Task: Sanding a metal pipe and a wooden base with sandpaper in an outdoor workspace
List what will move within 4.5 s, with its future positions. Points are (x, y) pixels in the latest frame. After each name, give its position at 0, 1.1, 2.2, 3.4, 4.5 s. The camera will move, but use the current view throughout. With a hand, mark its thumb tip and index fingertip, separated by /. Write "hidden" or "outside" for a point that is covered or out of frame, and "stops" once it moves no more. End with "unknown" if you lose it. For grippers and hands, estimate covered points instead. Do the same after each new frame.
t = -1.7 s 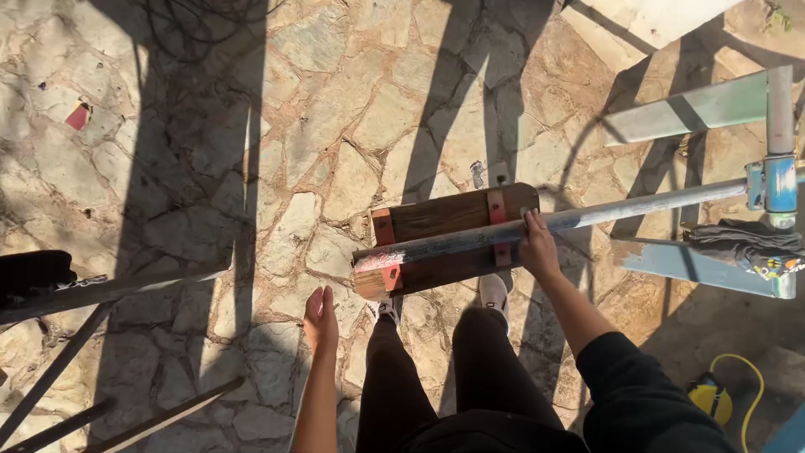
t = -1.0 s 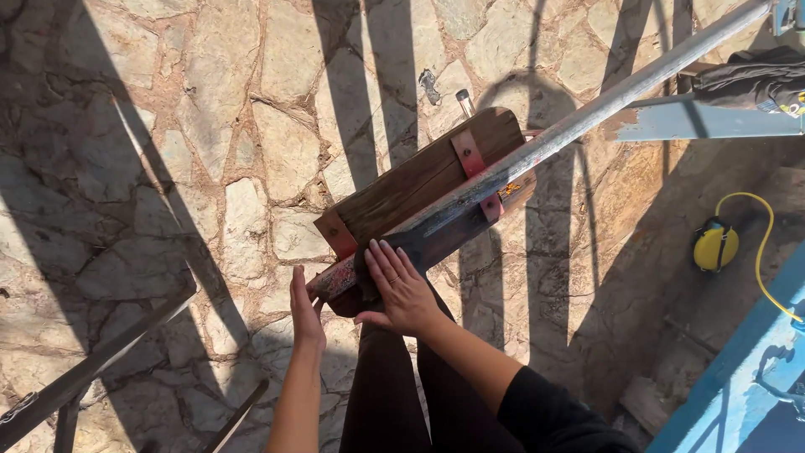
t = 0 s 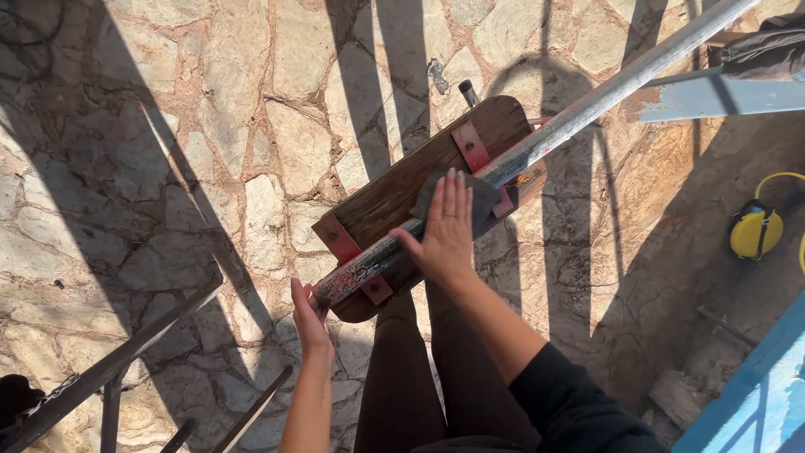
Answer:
dark sandpaper sheet: (453, 201) (463, 214) (394, 249) (330, 293) (511, 184)
left hand: (292, 281)/(309, 286) (320, 286)/(327, 280) (312, 285)/(324, 276) (312, 294)/(327, 285) (314, 292)/(326, 293)
right hand: (386, 236)/(439, 179) (406, 259)/(444, 195) (415, 287)/(376, 270) (352, 352)/(302, 324) (454, 206)/(494, 159)

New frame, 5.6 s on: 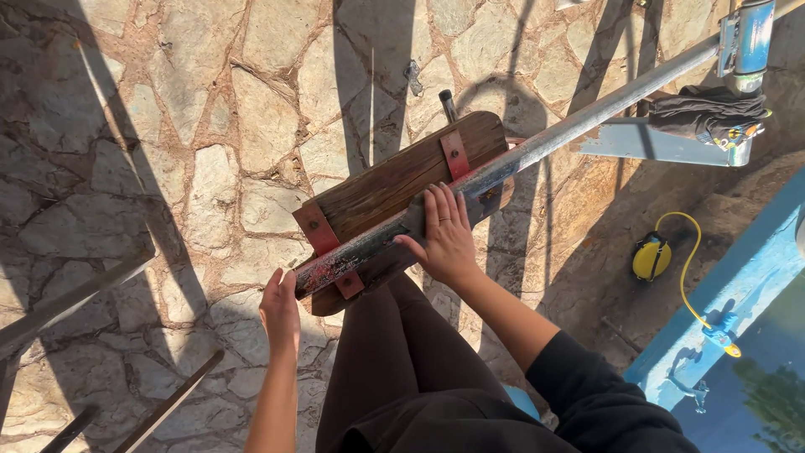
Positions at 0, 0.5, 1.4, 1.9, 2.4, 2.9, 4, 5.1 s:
dark sandpaper sheet: (440, 216) (481, 185) (437, 199) (372, 238) (422, 208) (362, 248) (408, 224) (437, 200)
left hand: (292, 274)/(283, 273) (293, 281)/(284, 273) (298, 285)/(283, 272) (296, 283)/(280, 269) (299, 287)/(277, 273) (295, 284)/(271, 270) (269, 281)/(273, 274) (271, 279)/(275, 272)
right hand: (392, 242)/(426, 193) (440, 203)/(470, 164) (402, 226)/(422, 187) (328, 295)/(355, 228) (383, 238)/(412, 190) (315, 302)/(346, 233) (366, 258)/(391, 206) (391, 228)/(418, 185)

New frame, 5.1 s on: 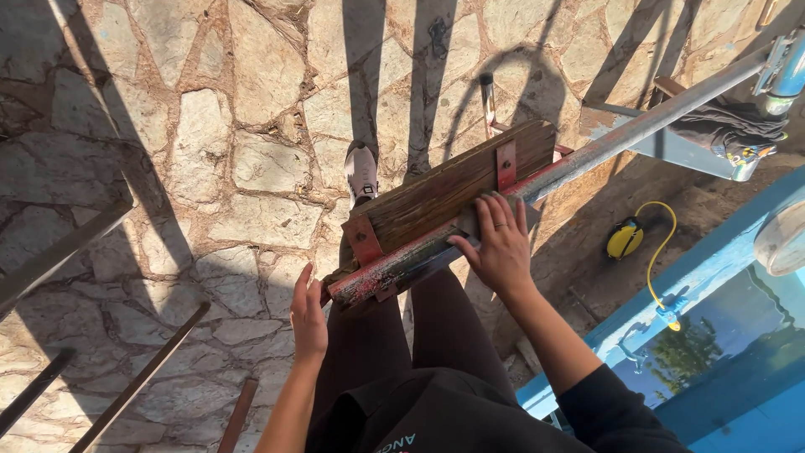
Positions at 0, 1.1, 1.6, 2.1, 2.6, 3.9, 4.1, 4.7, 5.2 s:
dark sandpaper sheet: (497, 219) (556, 191) (528, 208) (510, 214) (584, 180) (547, 200) (618, 164) (613, 161) (578, 175)
right hand: (445, 241)/(477, 198) (514, 212)/(541, 175) (473, 242)/(506, 191) (471, 256)/(497, 199) (530, 209)/(572, 164) (488, 238)/(523, 182) (560, 181)/(592, 149) (562, 176)/(590, 142) (534, 209)/(555, 159)

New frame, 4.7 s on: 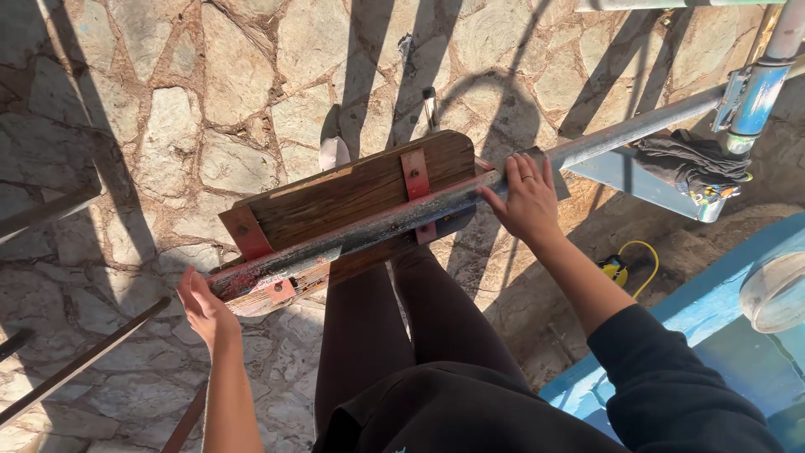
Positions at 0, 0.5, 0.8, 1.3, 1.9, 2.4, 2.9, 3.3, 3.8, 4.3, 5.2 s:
dark sandpaper sheet: (528, 179) (486, 189) (485, 178) (469, 190) (472, 190) (410, 217) (476, 194) (438, 214) (449, 206) (520, 181) (396, 231)
right hand: (475, 190)/(508, 158) (439, 221)/(467, 172) (441, 213)/(471, 162) (427, 225)/(453, 172) (422, 218)/(456, 172) (366, 261)/(397, 199) (426, 210)/(466, 173) (384, 247)/(420, 193) (403, 235)/(436, 184) (472, 191)/(503, 155) (350, 278)/(381, 212)

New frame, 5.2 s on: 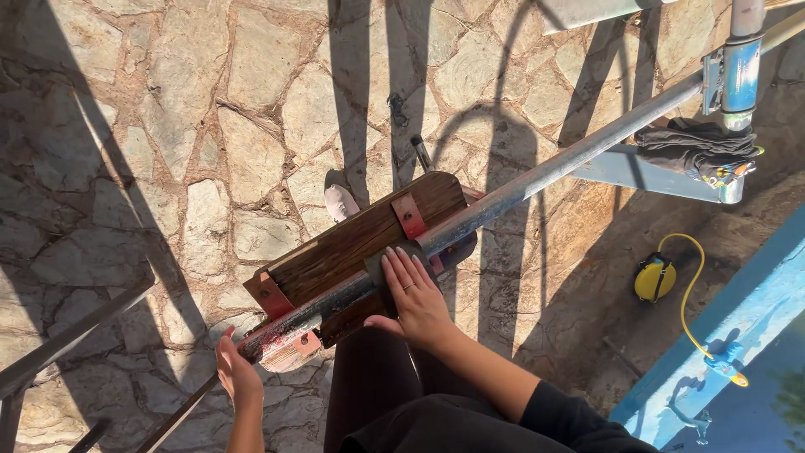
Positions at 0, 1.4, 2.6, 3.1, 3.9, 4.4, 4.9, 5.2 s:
dark sandpaper sheet: (400, 273) (269, 346) (401, 266) (375, 283) (434, 243) (442, 240) (535, 189) (573, 172)
left hand: (220, 341)/(234, 328) (249, 346)/(242, 324) (211, 323)/(233, 310) (215, 329)/(237, 315) (213, 332)/(231, 319) (210, 336)/(229, 324) (204, 341)/(230, 324) (198, 345)/(228, 329)
right hand: (365, 324)/(384, 258) (232, 400)/(247, 333) (360, 260)/(420, 256) (333, 279)/(392, 268) (393, 239)/(449, 228) (391, 251)/(436, 213) (498, 192)/(524, 163) (541, 170)/(559, 149)

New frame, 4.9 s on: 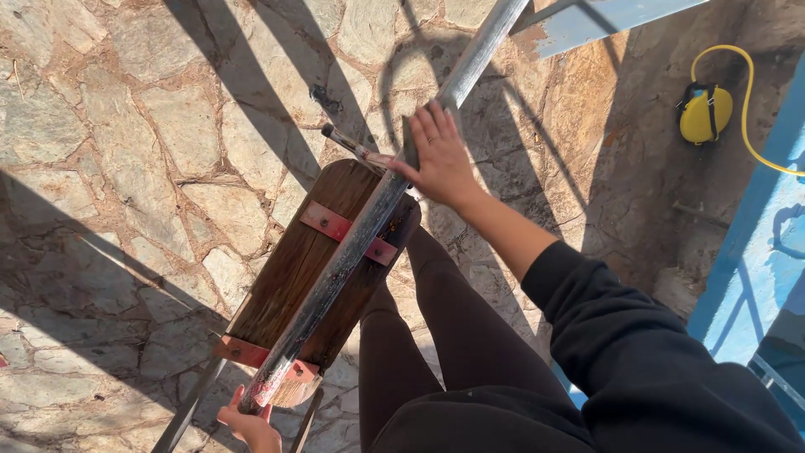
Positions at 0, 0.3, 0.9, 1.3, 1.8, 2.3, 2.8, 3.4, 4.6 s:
dark sandpaper sheet: (430, 136) (465, 94) (416, 158) (437, 130) (446, 101) (462, 73) (418, 151) (419, 149) (450, 85)
right hand: (387, 164)/(411, 114) (422, 114)/(444, 75) (382, 207)/(393, 151) (408, 161)/(420, 102) (403, 166)/(414, 104) (410, 137)/(429, 88) (393, 191)/(400, 134) (386, 183)/(400, 128) (401, 100)/(443, 64)

